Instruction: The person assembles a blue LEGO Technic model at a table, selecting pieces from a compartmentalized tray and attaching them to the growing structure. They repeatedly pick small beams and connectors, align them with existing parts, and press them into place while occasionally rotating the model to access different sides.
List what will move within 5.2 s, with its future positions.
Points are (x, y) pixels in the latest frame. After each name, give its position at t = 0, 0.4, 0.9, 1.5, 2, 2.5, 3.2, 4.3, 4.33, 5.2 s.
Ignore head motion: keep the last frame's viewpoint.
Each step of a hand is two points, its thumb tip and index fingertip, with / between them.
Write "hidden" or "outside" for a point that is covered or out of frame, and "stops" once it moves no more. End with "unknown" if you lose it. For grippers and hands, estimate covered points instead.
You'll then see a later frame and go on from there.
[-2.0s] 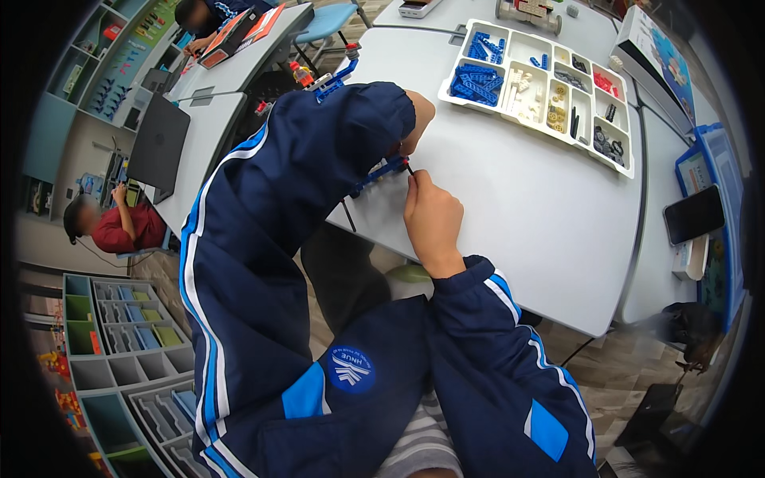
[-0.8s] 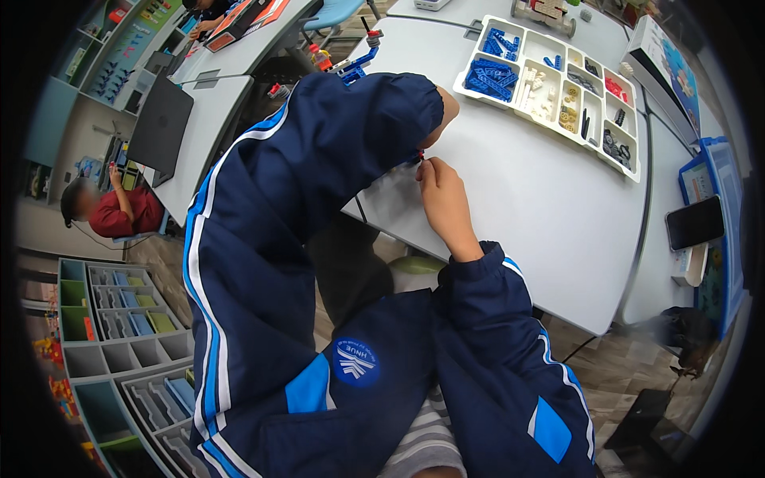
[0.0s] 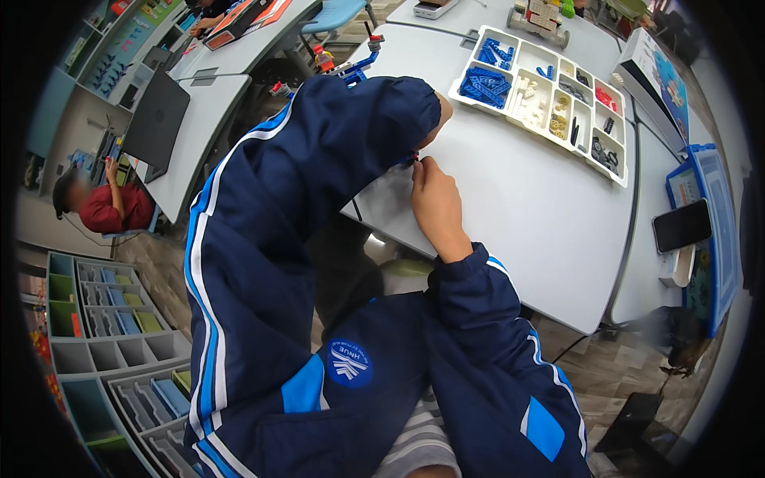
black axle rod: (417, 159) (418, 164) (424, 170) (420, 183) stops
left hand: (420, 147)/(411, 137) (408, 91)/(409, 68) (349, 209)/(338, 182) (327, 199)/(329, 181) (342, 213)/(361, 200) (354, 209)/(369, 198) (317, 217)/(326, 209) (333, 211)/(341, 207) (334, 211)/(342, 207) (353, 213)/(365, 200)
right hand: (414, 164)/(420, 173) (414, 168)/(415, 182) (434, 158)/(421, 147) (461, 198)/(450, 190) (472, 220)/(461, 218) (482, 225)/(471, 223) (457, 221)/(448, 223) (498, 89)/(504, 84) (497, 89)/(503, 83) (389, 207)/(383, 208)

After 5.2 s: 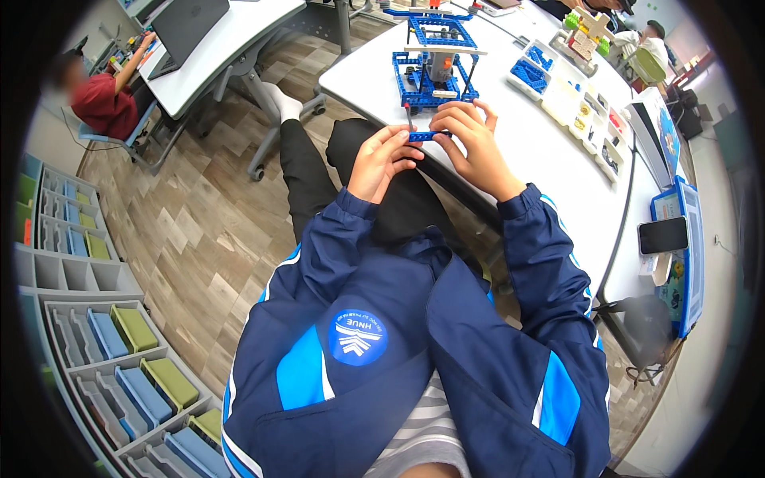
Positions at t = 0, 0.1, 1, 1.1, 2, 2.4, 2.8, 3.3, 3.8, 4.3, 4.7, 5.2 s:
short blue Technic beam: (428, 136) (428, 133) (425, 115) (424, 112) (418, 99) (418, 99) (420, 96) (418, 95) (417, 94) (401, 93) (406, 98) (412, 95)
left hand: (401, 132)/(412, 128) (402, 133)/(413, 130) (406, 123)/(408, 122) (406, 122)/(406, 121) (407, 116)/(413, 121) (406, 115)/(412, 120) (401, 110)/(403, 119) (400, 108)/(398, 110) (401, 108)/(396, 109) (399, 108)/(395, 104) (400, 114)/(396, 111) (402, 108)/(397, 104)
right hand: (442, 135)/(437, 133) (442, 135)/(438, 131) (435, 117)/(443, 109) (437, 116)/(444, 103) (431, 117)/(427, 108) (430, 120)/(424, 108) (427, 124)/(420, 108) (429, 128)/(422, 124) (495, 99)/(493, 91) (522, 90)/(516, 84) (532, 89)/(540, 87) (541, 86)/(541, 84)

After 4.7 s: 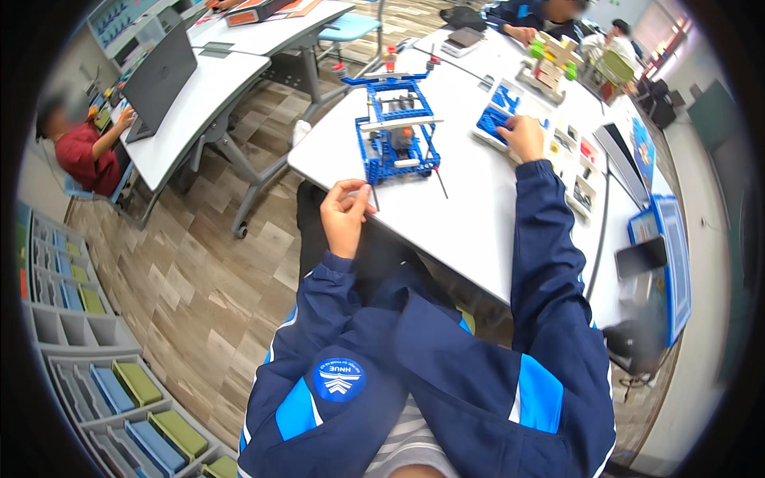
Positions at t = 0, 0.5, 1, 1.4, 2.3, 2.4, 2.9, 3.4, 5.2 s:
short blue Technic beam: (373, 171) (378, 168) (380, 166) (379, 162) (381, 161) (381, 161) (376, 153) (375, 151) (368, 151)
short blue Technic beam: hidden hidden (477, 167) (442, 189) (438, 184) (438, 181) (429, 159) (431, 145) (423, 151)
left hand: (368, 188)/(364, 184) (370, 182)/(365, 177) (368, 177)/(364, 173) (367, 178)/(364, 173) (367, 177)/(366, 168) (368, 177)/(366, 168) (364, 167)/(363, 162) (363, 161)/(360, 158) (356, 161)/(354, 157)
right hand: (499, 131)/(507, 128) (508, 128)/(509, 125) (491, 165)/(484, 157) (455, 189)/(450, 179) (451, 186)/(449, 178) (450, 183)/(449, 176) (442, 161)/(443, 160) (437, 152)/(435, 149) (506, 117)/(510, 114)

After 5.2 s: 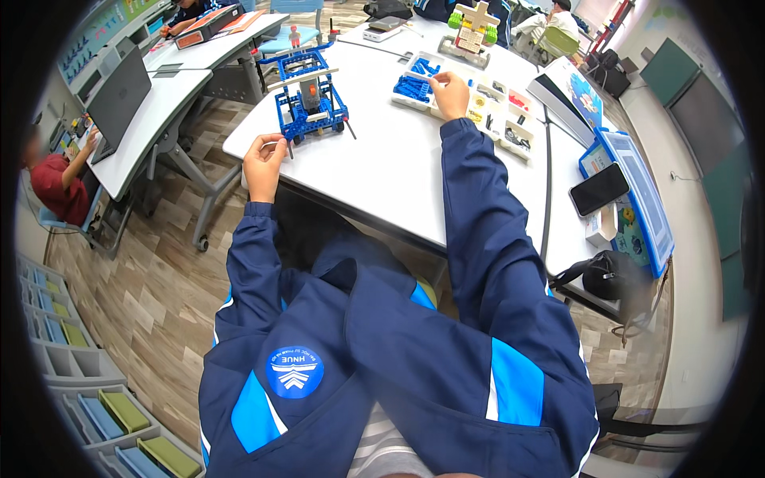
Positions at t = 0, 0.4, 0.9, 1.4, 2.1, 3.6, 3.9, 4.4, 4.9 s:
short blue Technic beam: hidden hidden (374, 108) (376, 121) (368, 128) (355, 125) (352, 115) (347, 110) (344, 108)
right hand: (429, 84)/(433, 81) (426, 85)/(427, 81) (384, 116)/(388, 116) (387, 128)/(373, 126) (375, 133)/(368, 131) (366, 133)/(361, 127) (360, 122)/(357, 113) (354, 115)/(353, 108) (354, 115)/(351, 108)

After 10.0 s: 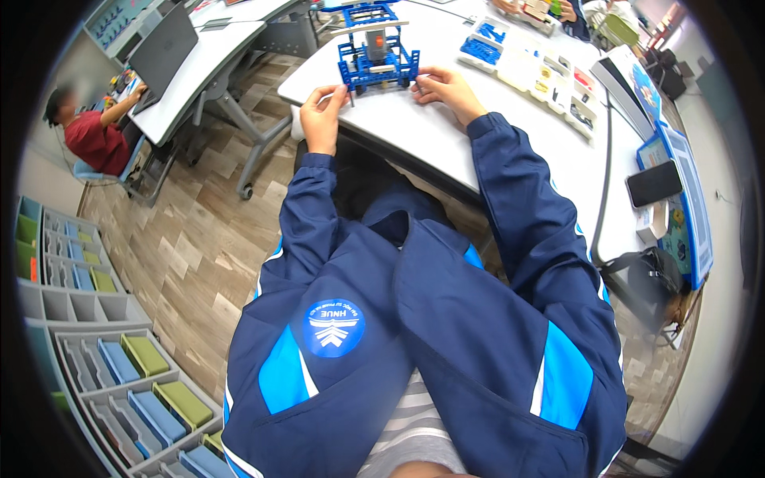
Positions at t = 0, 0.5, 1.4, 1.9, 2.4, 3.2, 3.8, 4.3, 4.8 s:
short blue Technic beam: (414, 65) (418, 65) (418, 64) (416, 64) (415, 65) (421, 65) (426, 83) stops
right hand: (418, 77)/(413, 74) (417, 78)/(411, 76) (420, 75)/(414, 76) (421, 72)/(415, 76) (420, 72)/(414, 76) (421, 72)/(416, 75) (510, 51)/(513, 52) (501, 64)/(513, 68) (510, 66)/(519, 64)

